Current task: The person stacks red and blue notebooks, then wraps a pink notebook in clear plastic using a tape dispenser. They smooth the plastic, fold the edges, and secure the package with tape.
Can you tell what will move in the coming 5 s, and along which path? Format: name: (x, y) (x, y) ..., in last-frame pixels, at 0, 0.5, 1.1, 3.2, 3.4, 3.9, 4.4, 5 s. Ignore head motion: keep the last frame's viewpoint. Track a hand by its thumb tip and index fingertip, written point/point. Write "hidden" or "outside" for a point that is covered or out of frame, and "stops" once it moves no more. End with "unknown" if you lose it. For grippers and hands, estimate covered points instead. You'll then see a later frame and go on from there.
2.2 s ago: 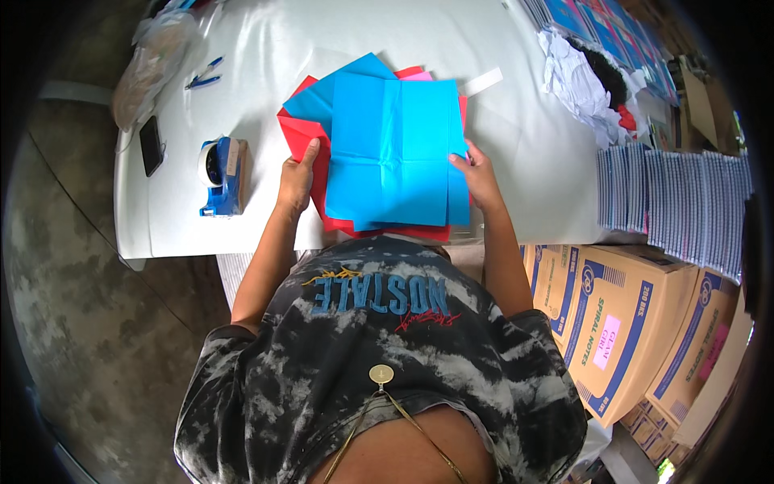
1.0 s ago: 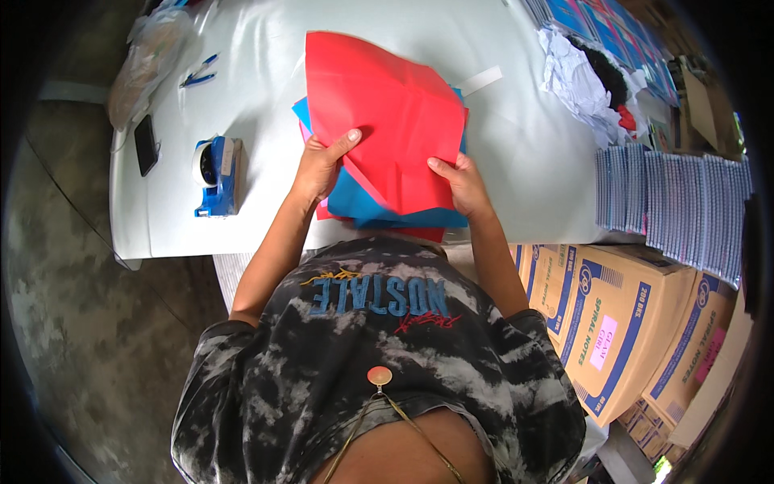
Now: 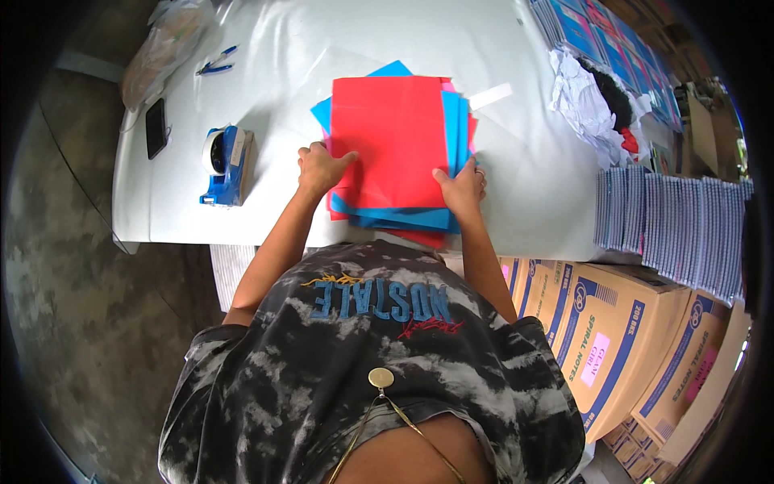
stack of red and blue paper sheets: (392, 150) (392, 148) (394, 139) (401, 123) (398, 111) (414, 140) (405, 147) (461, 100)
left hand: (356, 157)/(317, 150) (364, 153)/(340, 149) (364, 149)/(354, 153) (253, 99)/(279, 79) (249, 96)/(272, 73) (311, 141)/(322, 141) (334, 155)/(347, 148) (323, 145)/(303, 98)
right hand: (435, 172)/(477, 158) (433, 180)/(459, 155) (462, 170)/(479, 148) (457, 156)/(464, 140) (460, 152)/(464, 139) (461, 170)/(455, 161) (442, 180)/(441, 171) (483, 162)/(486, 155)

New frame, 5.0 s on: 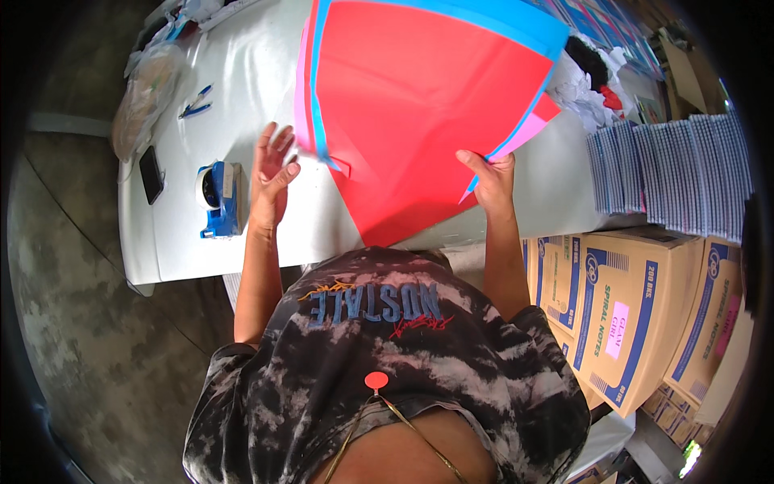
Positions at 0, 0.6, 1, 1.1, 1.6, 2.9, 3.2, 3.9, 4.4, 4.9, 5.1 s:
stack of red and blue paper sheets: (423, 94) (373, 126) (389, 163) (395, 178) (381, 179) (402, 130) (415, 145) (406, 168) (393, 136) (389, 162) (386, 160)
left hand: (300, 165)/(276, 124) (276, 87)/(272, 84) (315, 130)/(311, 131) (333, 150)/(321, 148) (320, 99)/(319, 92) (302, 152)/(301, 141) (345, 168)/(340, 153) (352, 181)/(343, 159) (349, 166)/(344, 163) (357, 198)/(353, 196) (360, 197)/(356, 192)
right hand: (458, 151)/(459, 143) (468, 138)/(460, 135) (474, 145)/(456, 142) (468, 151)/(451, 150) (440, 176)/(435, 168) (489, 136)/(515, 94) (476, 140)/(492, 108) (487, 164)/(509, 130) (510, 121)/(496, 124) (441, 153)/(463, 140) (435, 157)/(465, 138)

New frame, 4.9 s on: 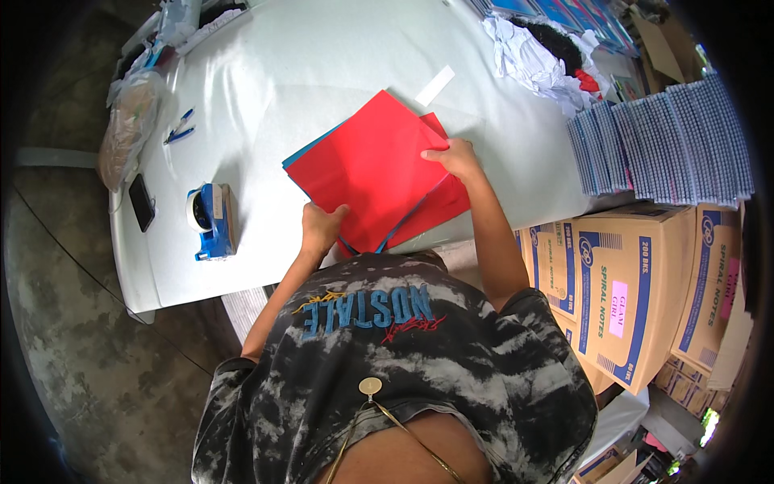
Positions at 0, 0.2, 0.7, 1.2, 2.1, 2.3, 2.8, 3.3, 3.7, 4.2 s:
stack of red and blue paper sheets: (373, 169) (369, 167) (362, 162) (360, 168) (346, 123) (346, 153) (390, 186) (383, 162) stops
stack of blue, pink, white and red sheets: hidden hidden hidden hidden hidden hidden (151, 46) (151, 46) (151, 46) (169, 41)
left hand: (345, 208)/(341, 207) (347, 207)/(343, 202) (332, 197)/(315, 180) (300, 182)/(294, 169) (301, 177)/(302, 171) (324, 211)/(328, 209) (235, 226)/(247, 217) (130, 94)/(123, 87) (141, 81)/(129, 80) (148, 59)/(145, 69)
right hand: (423, 154)/(444, 140) (418, 159)/(445, 138) (426, 152)/(445, 122) (425, 129)/(425, 106) (425, 145)/(421, 129) (438, 143)/(435, 132) (437, 120)/(436, 104) (233, 122)/(249, 90) stops

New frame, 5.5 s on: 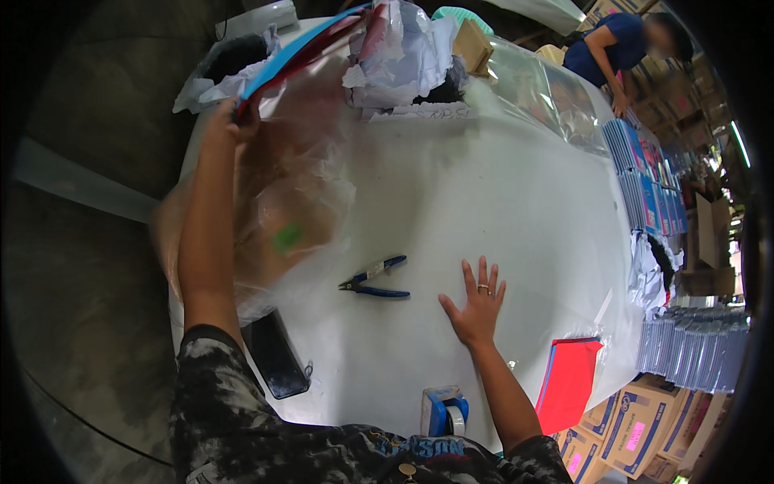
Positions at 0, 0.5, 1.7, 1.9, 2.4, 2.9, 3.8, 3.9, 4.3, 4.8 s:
stack of red and blue paper sheets: (568, 382) (568, 382) (568, 382) (568, 382) (568, 382) (568, 382) (568, 382) (568, 382) (568, 382) (581, 339)
stack of blue, pink, white and red sheets: (305, 51) (575, 301) (558, 383) (553, 375) (612, 371) (595, 374) (549, 381) (548, 380) (546, 386) (553, 394)
left hand: (244, 96)/(256, 90) (473, 285)/(477, 274) (524, 369)/(516, 373) (528, 381)/(520, 364) (575, 407)/(575, 380) (570, 402)/(575, 382) (531, 393)/(510, 371) (530, 392)/(508, 371) (531, 390)/(516, 380) (555, 401)/(550, 389)
right hand: (442, 297)/(466, 263) (474, 302)/(485, 274) (589, 360)/(581, 348) (585, 362)/(576, 350) (622, 386)/(624, 373) (600, 392)/(612, 373) (564, 379)/(585, 363) (557, 379)/(581, 365) (557, 382)/(571, 368) (567, 381)/(579, 362)

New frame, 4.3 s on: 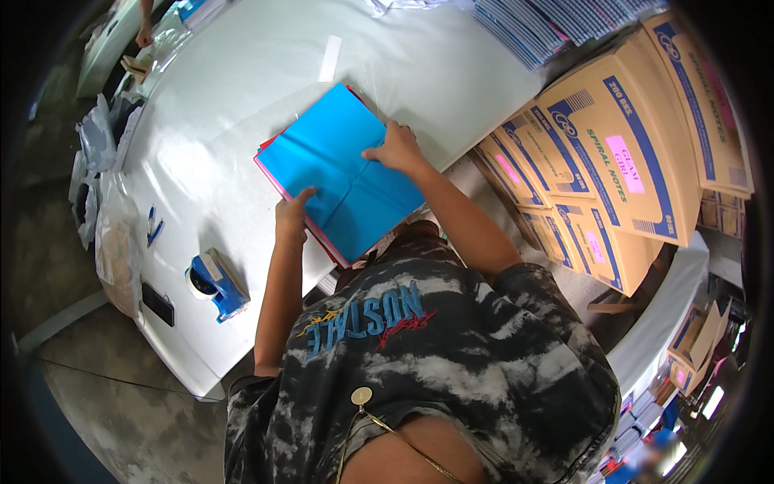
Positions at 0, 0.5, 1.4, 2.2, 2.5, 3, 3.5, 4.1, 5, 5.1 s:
stack of red and blue paper sheets: (266, 145) (265, 113) (323, 94) (304, 107) (344, 144) (409, 160) (396, 152) (331, 192) (310, 157) (308, 159)
stack of blue, pink, white and red sheets: (342, 172) (329, 174) (329, 144) (317, 178) (353, 169) (430, 183) (412, 167) (331, 191) (306, 155) (305, 157)
left hand: (314, 189)/(308, 192) (303, 181)/(297, 175) (311, 177)/(302, 159) (277, 190)/(247, 164) (284, 182)/(288, 141) (342, 112)/(335, 102) (326, 139)/(324, 131) (301, 235)/(299, 232) (318, 198)/(320, 202) (319, 199)/(322, 203)
right hand: (363, 158)/(390, 131) (360, 147)/(379, 119) (365, 148)/(369, 124) (383, 123)/(370, 104) (400, 149)/(392, 135) (493, 164)/(493, 161) (527, 193)/(505, 177) (361, 172)/(361, 167) (316, 119)/(311, 113) (314, 118)/(308, 112)

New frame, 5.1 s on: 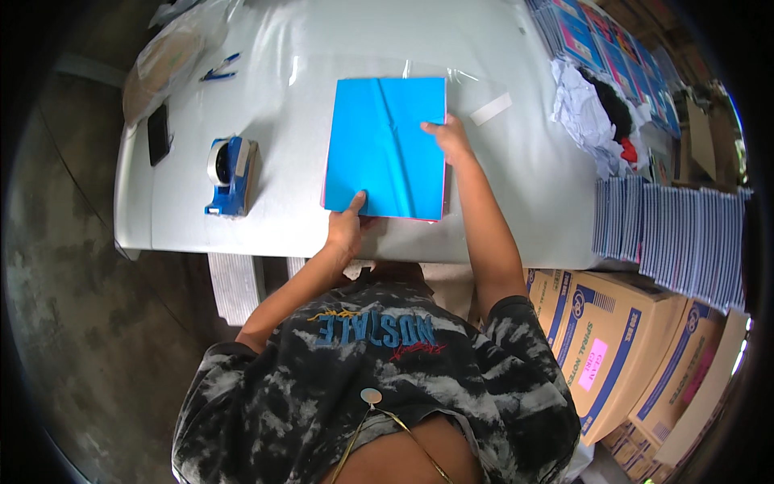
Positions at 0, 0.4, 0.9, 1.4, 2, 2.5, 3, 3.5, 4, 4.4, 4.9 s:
stack of red and blue paper sheets: (387, 149) (398, 134) (390, 141) (213, 235) hidden hidden hidden hidden hidden hidden hidden
stack of blue, pink, white and red sheets: (387, 146) (398, 133) (395, 138) (213, 239) hidden hidden hidden hidden hidden hidden hidden
left hand: (363, 187)/(361, 189) (372, 197)/(363, 220) (291, 252)/(292, 260) (267, 308)/(263, 310) (313, 312)/(307, 324) (315, 310)/(304, 322) (308, 313)/(300, 322) stops
right hand: (422, 122)/(422, 112) (436, 116)/(450, 104) (401, 134)/(403, 107) (221, 246)/(213, 223) (174, 201)/(172, 187) (174, 200)/(170, 188) (173, 194)/(169, 183) (176, 192)/(172, 183) (179, 189)/(175, 180) (184, 186)/(181, 178) (192, 186)/(190, 179)

